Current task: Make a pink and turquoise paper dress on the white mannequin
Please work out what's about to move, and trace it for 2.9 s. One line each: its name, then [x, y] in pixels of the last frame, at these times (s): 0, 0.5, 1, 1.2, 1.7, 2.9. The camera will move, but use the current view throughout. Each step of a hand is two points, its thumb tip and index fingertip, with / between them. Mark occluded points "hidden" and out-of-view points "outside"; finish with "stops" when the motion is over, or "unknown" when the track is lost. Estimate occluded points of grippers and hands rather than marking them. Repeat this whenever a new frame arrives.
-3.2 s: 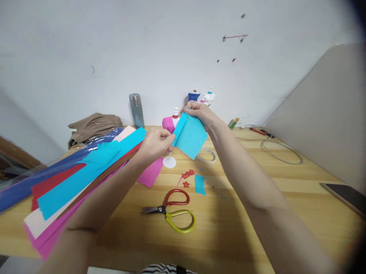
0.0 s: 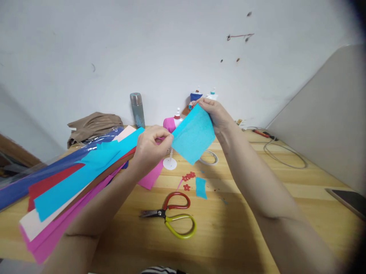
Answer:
right hand: [192, 100]/[195, 108] [183, 100]/[190, 105] [182, 103]/[189, 108] [180, 106]/[186, 110] [178, 110]/[185, 113] [177, 122]/[177, 123]

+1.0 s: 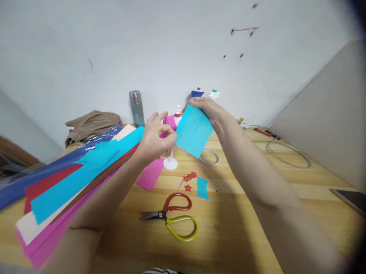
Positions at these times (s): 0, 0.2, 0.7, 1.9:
turquoise crepe paper piece: [194, 131] [191, 132] [190, 133] [191, 140]
right hand: [183, 101]/[190, 106] [181, 104]/[188, 108] [179, 108]/[186, 111] [177, 120]/[178, 121]

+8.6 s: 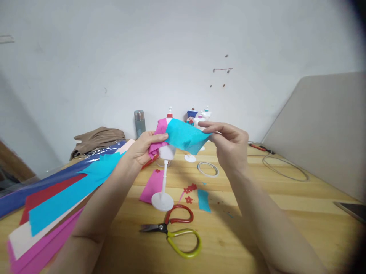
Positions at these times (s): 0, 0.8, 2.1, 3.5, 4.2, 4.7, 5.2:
turquoise crepe paper piece: [186, 136] [191, 145] [188, 139] [182, 136] stops
left hand: [173, 136]/[168, 136] [183, 143]/[179, 142] [176, 136]/[174, 137] [180, 137]/[177, 136] [181, 139]/[176, 138] stops
right hand: [206, 134]/[205, 134] [194, 137]/[190, 134] [195, 140]/[187, 133] [190, 148]/[178, 139] [186, 153]/[173, 145] [183, 153]/[174, 151] [182, 158]/[173, 150]

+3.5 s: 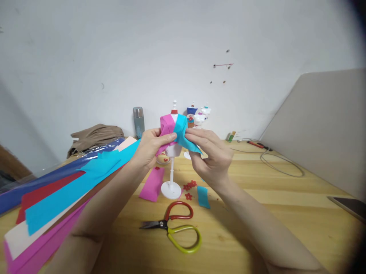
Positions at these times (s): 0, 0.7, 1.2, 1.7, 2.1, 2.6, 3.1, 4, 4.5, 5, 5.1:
turquoise crepe paper piece: [183, 133] [183, 133] [185, 131] [184, 131] [186, 135] [190, 138] [191, 142] [191, 139] [188, 133] stops
left hand: [181, 134]/[177, 133] [182, 136]/[177, 135] [182, 137]/[176, 136] [182, 136]/[176, 136] [183, 138]/[179, 136] [185, 142]/[180, 139] [186, 142]/[181, 139] [187, 144]/[183, 140] [184, 141]/[179, 141] stops
right hand: [191, 146]/[179, 137] [186, 150]/[174, 143] [183, 151]/[175, 148] [183, 155]/[174, 148] [191, 138]/[192, 137] [194, 137]/[197, 145] [195, 135]/[199, 147] [192, 142]/[201, 151] [185, 144]/[191, 153] [184, 148]/[186, 153] [185, 148]/[185, 153]

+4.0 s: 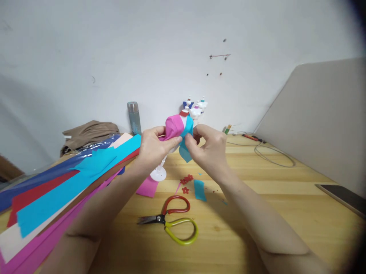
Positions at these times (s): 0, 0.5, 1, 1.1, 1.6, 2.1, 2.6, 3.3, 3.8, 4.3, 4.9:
turquoise crepe paper piece: [186, 133] [184, 127] [182, 126] [183, 126] [180, 124] [178, 125] [176, 127] stops
white mannequin with pink paper: [174, 136] [172, 134] [171, 135] [171, 135] [169, 134] [166, 133] [165, 133] [164, 133] [164, 134] [164, 134] [162, 132]
left hand: [182, 138]/[178, 135] [180, 135]/[175, 135] [180, 134]/[174, 135] [180, 134]/[175, 135] [178, 133]/[172, 134] [176, 131]/[168, 132] [176, 133]/[169, 131] [176, 129]/[166, 129] [176, 131]/[166, 129] [175, 135]/[169, 131] [171, 129]/[168, 125]
right hand: [187, 136]/[196, 145] [181, 139]/[187, 147] [180, 142]/[182, 147] [180, 142]/[181, 148] [181, 139]/[177, 141] [174, 145]/[170, 137] [171, 149]/[169, 136] [174, 145]/[164, 132] [174, 146]/[166, 136] [173, 145]/[166, 138] [193, 120]/[190, 117]

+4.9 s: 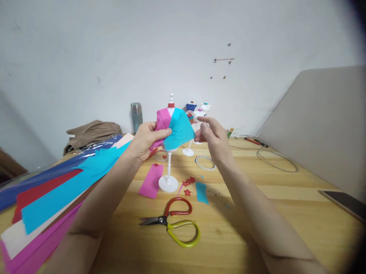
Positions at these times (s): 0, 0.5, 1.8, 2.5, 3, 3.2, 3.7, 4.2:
turquoise crepe paper piece: [180, 129] [178, 130] [187, 141] [186, 141] [191, 143] [190, 142] [187, 136] [186, 131]
white mannequin with pink paper: [168, 134] [167, 133] [176, 138] [177, 138] [178, 139] [178, 139] [174, 137] [173, 134]
left hand: [176, 131]/[173, 128] [176, 133]/[173, 127] [182, 145]/[180, 140] [183, 146]/[180, 140] [184, 147]/[181, 141] [184, 147]/[181, 141] [182, 141]/[179, 133] [183, 133]/[177, 129]
right hand: [198, 123]/[195, 120] [187, 134]/[185, 128] [196, 130]/[191, 132] [190, 132]/[186, 131] [199, 127]/[192, 130] [197, 127]/[191, 133] [194, 129]/[192, 129] [194, 132]/[190, 127]

